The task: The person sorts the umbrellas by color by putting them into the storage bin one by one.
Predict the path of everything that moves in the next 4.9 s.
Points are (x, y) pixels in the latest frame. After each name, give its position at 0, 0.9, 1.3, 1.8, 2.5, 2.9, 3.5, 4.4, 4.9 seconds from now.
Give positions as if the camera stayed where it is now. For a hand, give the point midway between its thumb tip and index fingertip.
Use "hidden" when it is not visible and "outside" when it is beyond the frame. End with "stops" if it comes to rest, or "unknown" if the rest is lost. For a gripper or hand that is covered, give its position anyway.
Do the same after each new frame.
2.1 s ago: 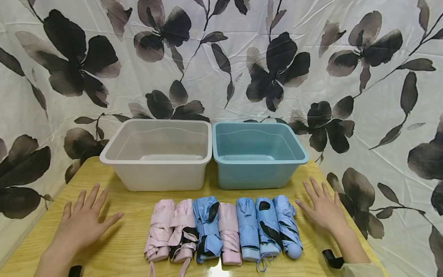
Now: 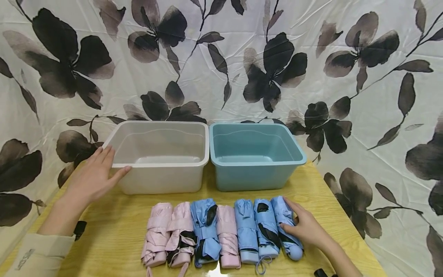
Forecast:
light blue folded umbrella: (287, 227) (293, 219) (292, 199) (284, 166) (254, 132) (238, 133) (223, 144) (219, 153) (218, 156)
right hand: (274, 208) (287, 202) (290, 185) (284, 153) (254, 120) (236, 121) (216, 135) (212, 151) (210, 154)

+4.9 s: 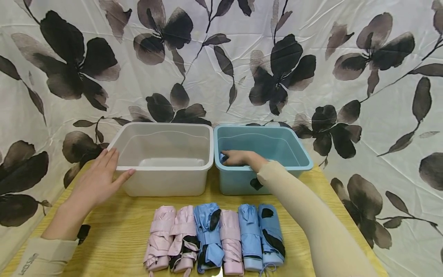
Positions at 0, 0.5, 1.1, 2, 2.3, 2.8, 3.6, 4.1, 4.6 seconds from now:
blue and black folded umbrella: (271, 235) (271, 235) (271, 235) (271, 235) (271, 235) (271, 235) (273, 234) (275, 229) (278, 214)
right hand: (215, 157) (217, 155) (226, 148) (267, 192) (270, 205) (262, 214) (261, 212) (267, 208) (273, 197)

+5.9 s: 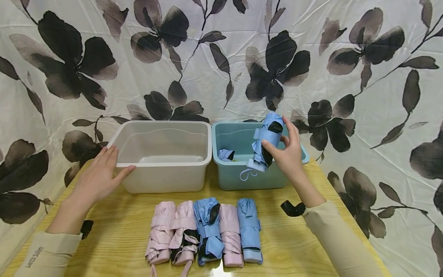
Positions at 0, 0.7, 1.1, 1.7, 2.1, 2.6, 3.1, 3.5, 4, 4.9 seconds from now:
blue and black folded umbrella: (267, 142) (248, 135) (241, 145) (239, 152) (236, 154) (237, 156) stops
right hand: (266, 128) (244, 120) (233, 133) (232, 146) (231, 152) (231, 153) (235, 146) (241, 143) (255, 149) (247, 199)

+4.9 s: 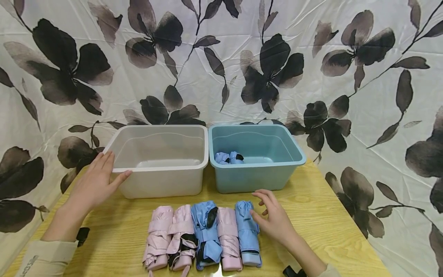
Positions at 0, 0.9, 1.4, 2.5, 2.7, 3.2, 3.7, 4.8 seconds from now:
plain blue folded umbrella: (248, 232) (247, 232) (249, 231) (255, 198) (258, 188) (265, 164) (266, 141) (250, 146)
right hand: (244, 201) (234, 215) (238, 213) (252, 186) (256, 177) (266, 154) (266, 130) (242, 137)

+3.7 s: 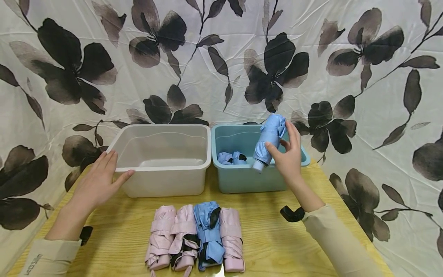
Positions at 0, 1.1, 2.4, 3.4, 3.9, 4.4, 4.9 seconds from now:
plain blue folded umbrella: (269, 142) (253, 146) (251, 156) stops
right hand: (270, 131) (245, 137) (240, 152) (242, 147) (244, 143) (251, 165) (241, 194)

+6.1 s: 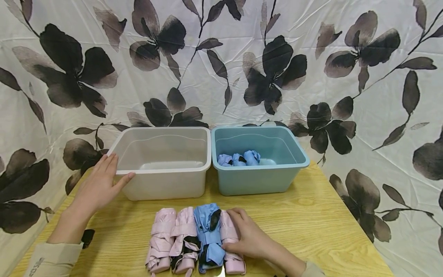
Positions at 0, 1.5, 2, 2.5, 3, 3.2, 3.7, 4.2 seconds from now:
pink folded umbrella: (231, 241) (235, 216) (233, 191) (216, 160) (196, 139) (188, 139) (178, 145) (173, 156)
right hand: (218, 224) (230, 202) (230, 177) (214, 146) (191, 127) (183, 126) (171, 134) (167, 155)

